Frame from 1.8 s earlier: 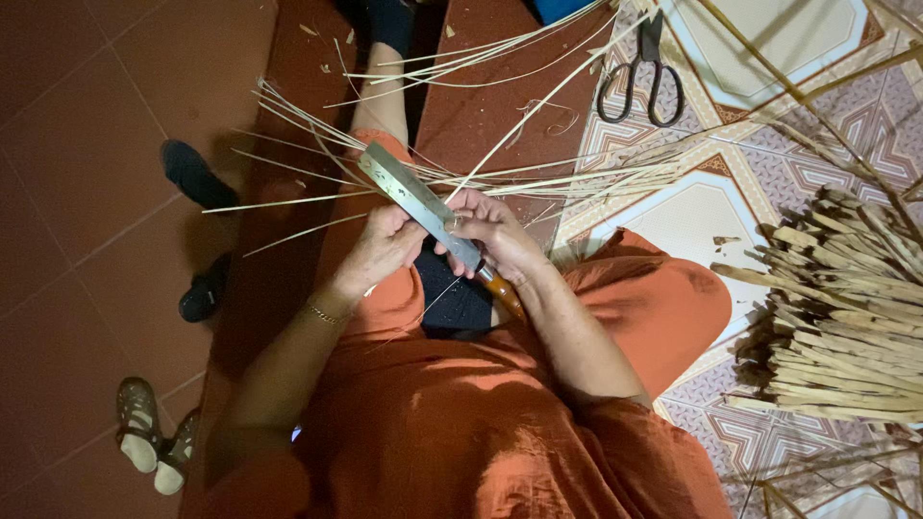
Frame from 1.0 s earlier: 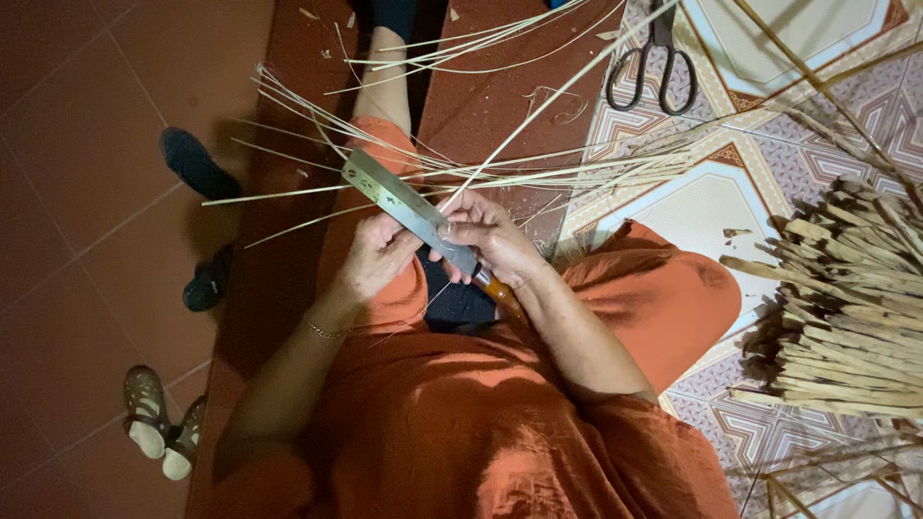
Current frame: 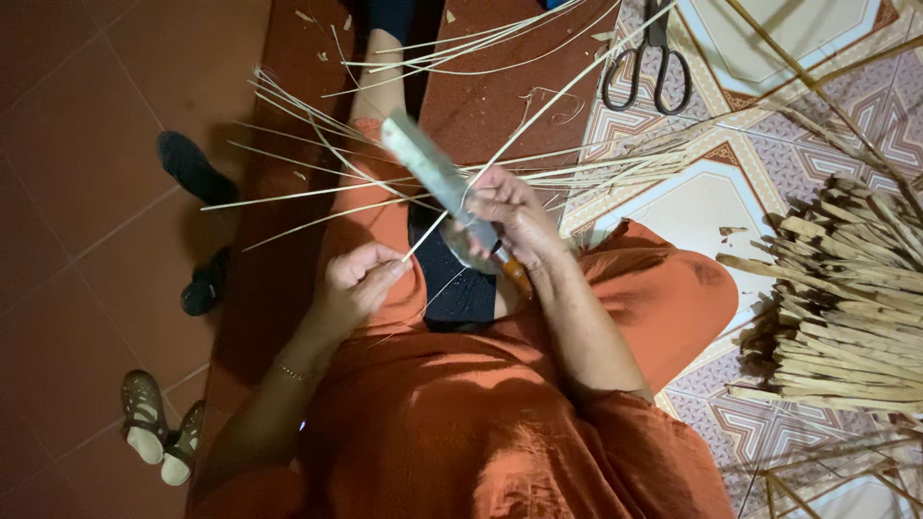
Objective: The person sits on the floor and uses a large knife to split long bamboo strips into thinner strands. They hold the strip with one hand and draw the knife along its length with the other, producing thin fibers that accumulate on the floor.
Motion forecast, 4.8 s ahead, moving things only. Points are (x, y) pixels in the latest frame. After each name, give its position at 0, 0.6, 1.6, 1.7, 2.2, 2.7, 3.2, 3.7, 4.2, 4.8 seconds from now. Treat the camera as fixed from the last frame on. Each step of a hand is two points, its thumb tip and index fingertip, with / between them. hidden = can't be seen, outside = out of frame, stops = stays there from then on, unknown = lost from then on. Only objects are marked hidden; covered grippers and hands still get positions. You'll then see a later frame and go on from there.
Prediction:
large knife with wooden handle: (453, 195) (476, 170) (552, 146) (514, 159) (430, 217) (421, 231) (433, 216) (467, 181) (500, 155) (424, 224)
thin bamboo strip: (512, 140) (505, 159) (487, 161) (489, 166) (495, 150) (493, 158) (488, 169) (486, 189) (489, 189) (473, 185)
left hand: (402, 264)/(405, 268) (368, 303)/(376, 306) (357, 294)/(369, 295) (376, 273)/(387, 277) (414, 240)/(422, 239) (419, 245)/(424, 240) (413, 261)/(416, 263) (385, 282)/(384, 283) (351, 303)/(350, 302) (421, 243)/(431, 238)
right hand: (467, 202)/(471, 190) (496, 179)/(499, 171) (554, 142)/(550, 104) (523, 167)/(515, 136) (454, 230)/(447, 206) (445, 237)/(443, 223) (462, 222)/(461, 211) (491, 198)/(494, 181) (520, 172)/(527, 161) (446, 237)/(445, 217)

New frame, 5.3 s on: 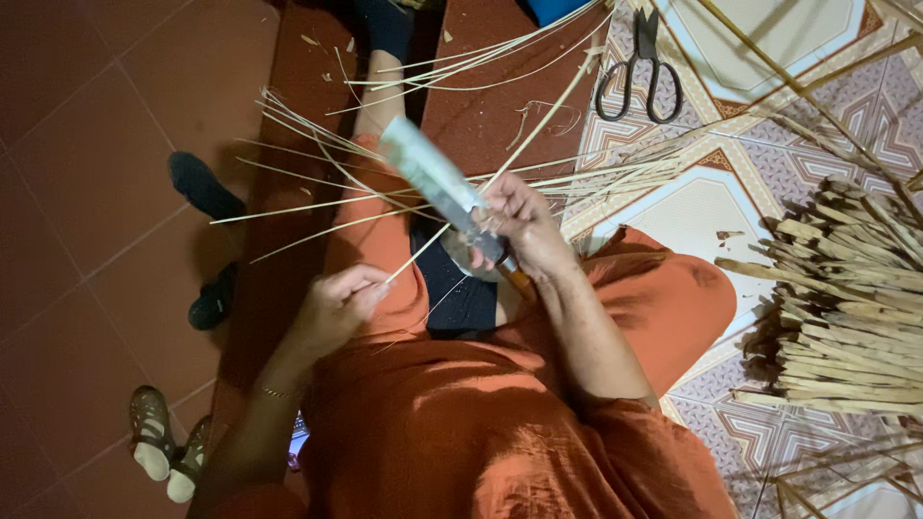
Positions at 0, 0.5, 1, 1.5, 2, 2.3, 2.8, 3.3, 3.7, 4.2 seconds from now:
large knife with wooden handle: (454, 199) (476, 171) (429, 223) (485, 171) (574, 145) (598, 152) (584, 170) (476, 202) (458, 197) (475, 195)
thin bamboo strip: (448, 226) (449, 222) (437, 235) (417, 257) (346, 296) (260, 259) (311, 217) (379, 162) (443, 184) (441, 197)
left hand: (379, 290)/(386, 286) (350, 315)/(356, 312) (408, 269)/(417, 260) (368, 302)/(376, 298) (313, 326)/(321, 319) (224, 319)/(230, 317) (54, 262)/(54, 255) (318, 191)/(320, 176) (402, 221)/(416, 207) (402, 212)/(408, 207)
right hand: (477, 213)/(479, 201) (502, 189)/(506, 179) (452, 232)/(453, 219) (505, 190)/(511, 179) (580, 148)/(585, 143) (606, 140)/(609, 131) (593, 149)/(583, 116) (491, 215)/(472, 168) (474, 210)/(462, 172) (490, 205)/(477, 173)

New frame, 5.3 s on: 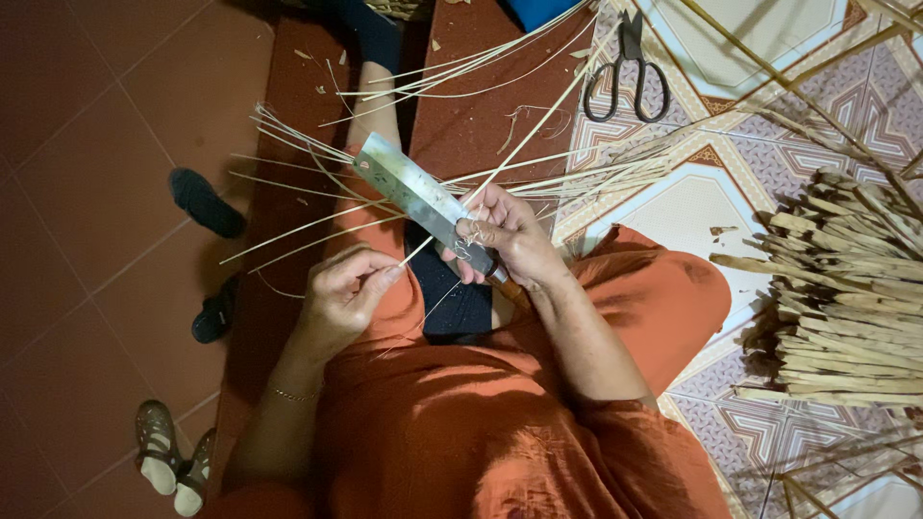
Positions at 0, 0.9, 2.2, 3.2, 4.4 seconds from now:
large knife with wooden handle: (437, 213) (472, 179) (466, 188) (609, 154) (658, 175)
thin bamboo strip: (427, 242) (398, 264) (394, 281) (344, 293) (283, 244)
left hand: (394, 270)/(395, 268) (346, 307)/(347, 310) (387, 290)/(386, 291) (333, 305)/(337, 309) (253, 266)/(261, 250)
right hand: (461, 224)/(463, 215) (492, 197)/(498, 188) (485, 204)/(489, 194) (616, 144)/(618, 131) (674, 160)/(668, 143)

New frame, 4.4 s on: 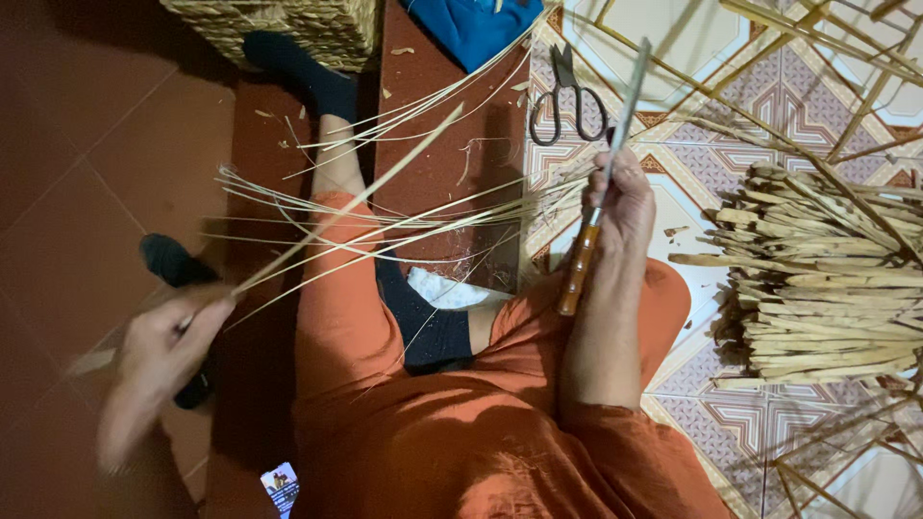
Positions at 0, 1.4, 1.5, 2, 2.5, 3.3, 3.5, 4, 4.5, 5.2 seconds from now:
large knife with wooden handle: (606, 176) (646, 149) (643, 153) (639, 149) (609, 154) (475, 187) (496, 185) (408, 251) (408, 239) (426, 223)
thin bamboo strip: (252, 281) (425, 94) hidden hidden hidden hidden hidden hidden hidden hidden
thin bamboo strip: hidden (431, 212) (431, 212) (410, 211) (394, 224) (465, 187) (475, 186) (466, 188) (466, 188) (460, 197)
left hand: (223, 306)/(231, 289) (418, 101)/(416, 91) (422, 92)/(421, 79) (399, 213)/(392, 213) (379, 188)/(385, 177) (372, 253)/(376, 249) (350, 282)/(353, 282) (380, 265)/(387, 264) (372, 275)/(379, 272) (338, 297)/(346, 300)
right hand: (617, 161)/(610, 145) (662, 133)/(656, 113) (660, 133)/(654, 115) (648, 136)/(648, 110) (624, 137)/(617, 119) (483, 186)/(478, 182) (502, 175)/(499, 170) (413, 248)/(411, 241) (420, 240)/(420, 229) (435, 225)/(437, 216)

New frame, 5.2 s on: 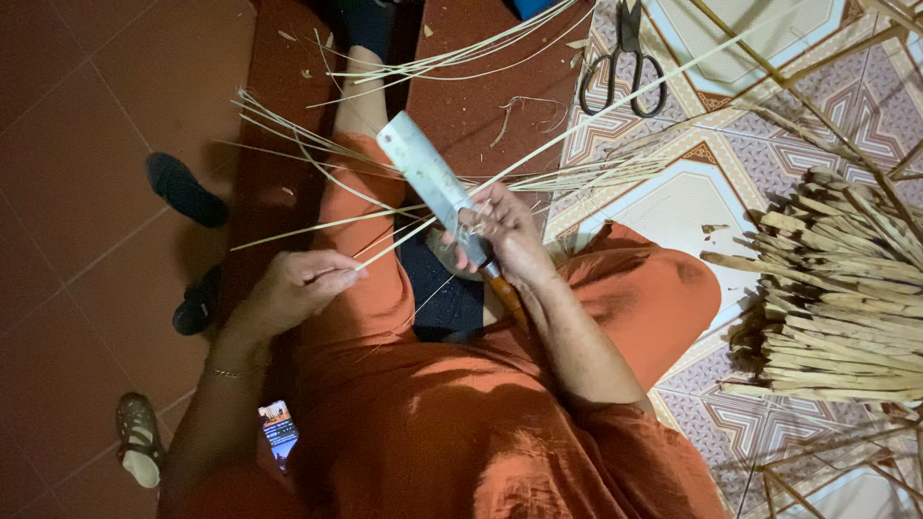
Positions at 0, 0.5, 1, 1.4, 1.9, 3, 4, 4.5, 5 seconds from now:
large knife with wooden handle: (453, 209) (460, 200) (446, 223) (439, 222) (465, 207) (461, 203) (438, 221) (434, 222) (426, 236)
thin bamboo strip: (490, 183) (489, 188) (478, 190) (476, 195) (468, 199) (471, 200) (463, 205) (460, 208) (451, 214)
left hand: (351, 275)/(358, 278) (353, 254)/(355, 243) (425, 232)/(436, 228) (409, 245)/(417, 250) (386, 253)/(396, 260) (375, 257)/(381, 249) (402, 251)/(409, 253) (399, 256)/(406, 261) (392, 254)/(399, 257)
right hand: (463, 213)/(465, 202) (472, 204)/(476, 199) (453, 223)/(453, 209) (455, 227)/(458, 214) (474, 209)/(480, 200) (471, 210)/(477, 204) (454, 225)/(457, 212) (456, 226)/(459, 214) (443, 234)/(443, 224)

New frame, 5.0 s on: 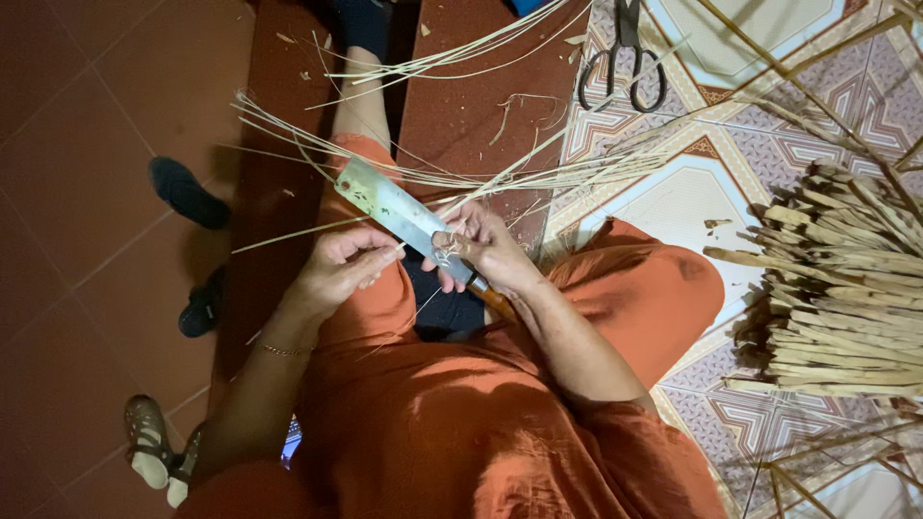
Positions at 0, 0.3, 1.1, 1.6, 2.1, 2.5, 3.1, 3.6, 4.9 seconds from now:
large knife with wooden handle: (424, 235) (441, 214) (467, 191) (432, 222) (449, 205) (465, 194) (499, 166) (433, 225) (438, 251)
thin bamboo strip: (450, 212) (443, 218) (428, 230) (423, 225) (421, 241) (403, 257) (372, 267) (399, 249) (416, 250)
left hand: (391, 253)/(398, 256) (383, 261)/(391, 265) (372, 269)/(381, 275) (422, 235)/(429, 224) (410, 254)/(417, 256) (395, 268)/(400, 268) (362, 276)/(365, 278) (393, 258)/(398, 256) (433, 105)/(431, 116)
right hand: (441, 232)/(441, 222) (457, 220)/(457, 210) (482, 199)/(485, 193) (451, 222)/(452, 210) (469, 214)/(471, 205) (480, 207)/(483, 199) (514, 185)/(515, 168) (447, 232)/(442, 213) (430, 240)/(432, 234)

